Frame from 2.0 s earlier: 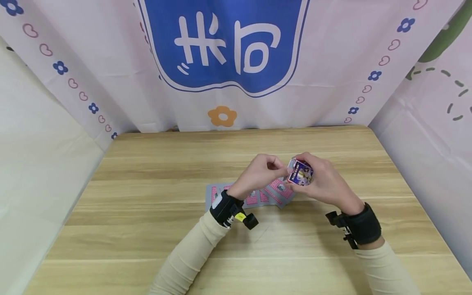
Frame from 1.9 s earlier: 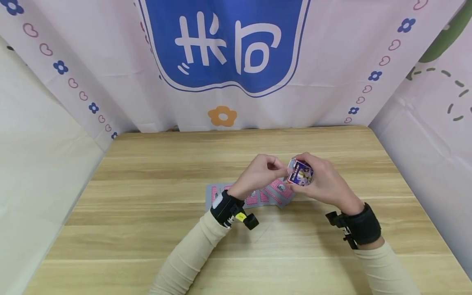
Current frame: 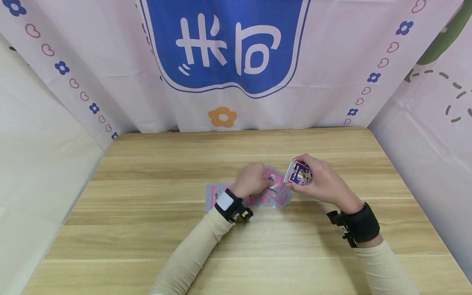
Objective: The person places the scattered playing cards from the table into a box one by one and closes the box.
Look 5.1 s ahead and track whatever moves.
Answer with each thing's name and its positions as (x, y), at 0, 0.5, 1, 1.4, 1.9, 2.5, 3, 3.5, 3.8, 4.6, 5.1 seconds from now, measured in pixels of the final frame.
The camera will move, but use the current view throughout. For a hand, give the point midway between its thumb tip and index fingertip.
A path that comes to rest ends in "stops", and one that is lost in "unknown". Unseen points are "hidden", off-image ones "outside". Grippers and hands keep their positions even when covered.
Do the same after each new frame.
pink-backed playing card: (274, 179) (273, 155) (278, 156) (279, 154) (285, 163) (282, 168) (289, 171) (291, 173) (292, 174) hidden hidden
left hand: (261, 183) (263, 163) (271, 161) (271, 160) (274, 171) (273, 175) (276, 171) (276, 171) (277, 172) (275, 172) (264, 184)

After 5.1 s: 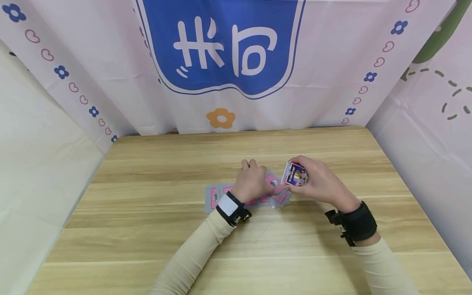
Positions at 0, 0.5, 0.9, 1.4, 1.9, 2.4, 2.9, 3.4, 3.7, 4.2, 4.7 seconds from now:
purple playing card box: (296, 175) (295, 176) (295, 175) (297, 173) (298, 172) (300, 171) (308, 165) (305, 166) (305, 167) (303, 171) (300, 175)
pink-backed playing card: (274, 184) (273, 186) (299, 197) (302, 199) (306, 207) (311, 203) (294, 180) (277, 154) (282, 156) (283, 166) (279, 173)
left hand: (263, 184) (263, 186) (264, 185) (291, 200) (291, 205) (293, 204) (280, 180) (269, 148) (274, 151) (278, 160) (274, 167)
right hand: (281, 177) (280, 177) (280, 177) (281, 175) (282, 173) (284, 172) (292, 165) (290, 166) (289, 168) (286, 170) (282, 176)

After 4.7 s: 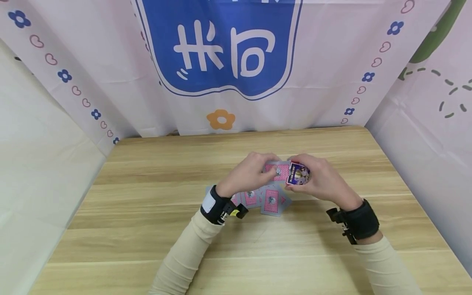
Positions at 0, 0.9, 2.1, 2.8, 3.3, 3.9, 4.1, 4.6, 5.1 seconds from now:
pink-backed playing card: (278, 172) (287, 170) (291, 167) hidden hidden hidden hidden hidden hidden
pink-backed playing card: (271, 201) (271, 201) (271, 201) (272, 201) (275, 193) (277, 157) (278, 158) (282, 160) (287, 166)
left hand: (273, 167) (276, 173) (277, 169) (263, 198) (264, 192) (271, 160) (273, 161) (276, 164) (280, 168)
right hand: (281, 176) (279, 175) (285, 170) (287, 168) (286, 169) (284, 171) stops

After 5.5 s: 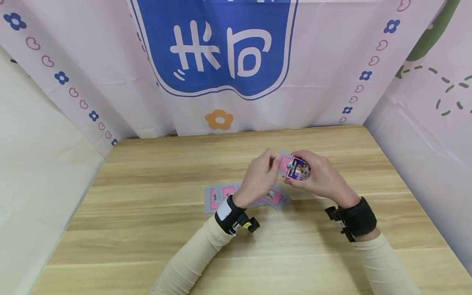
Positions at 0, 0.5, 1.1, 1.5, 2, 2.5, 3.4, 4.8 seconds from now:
purple playing card box: (299, 169) (295, 170) (296, 169) (295, 169) (295, 169) (294, 170) (293, 170) (289, 176)
pink-backed playing card: (272, 195) (272, 195) (272, 195) (270, 195) (273, 195) (272, 194) (266, 154) (271, 170)
left hand: (273, 163) (276, 170) (277, 171) (264, 190) (263, 194) (262, 191) (263, 151) (267, 172)
right hand: (282, 170) (279, 172) (278, 170) (279, 170) (279, 170) (278, 171) (278, 172) (273, 178)

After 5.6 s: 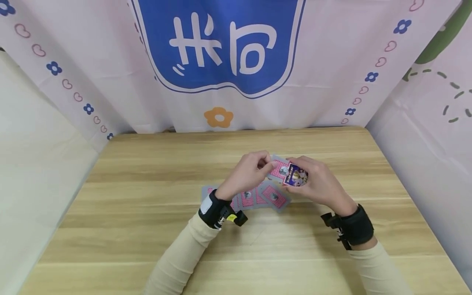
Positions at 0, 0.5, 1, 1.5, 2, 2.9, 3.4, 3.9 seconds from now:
pink-backed playing card: (274, 197) (274, 197) (274, 197) (274, 197) (275, 196) (270, 151) (276, 154) (278, 164)
left hand: (267, 168) (270, 172) (270, 179) (265, 180) (262, 195) (264, 157) (271, 162) (270, 172)

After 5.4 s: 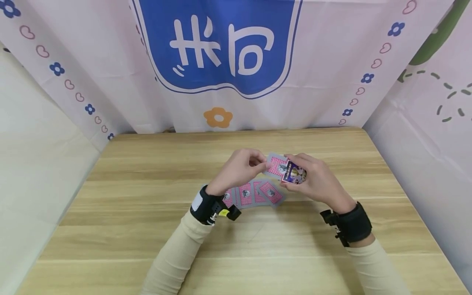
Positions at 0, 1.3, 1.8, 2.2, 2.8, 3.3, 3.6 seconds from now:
pink-backed playing card: (271, 193) (271, 193) (271, 193) (270, 192) (270, 189) (269, 152) (274, 154)
left hand: (263, 167) (269, 173) (271, 173) (260, 188) (259, 189) (264, 159) (269, 161)

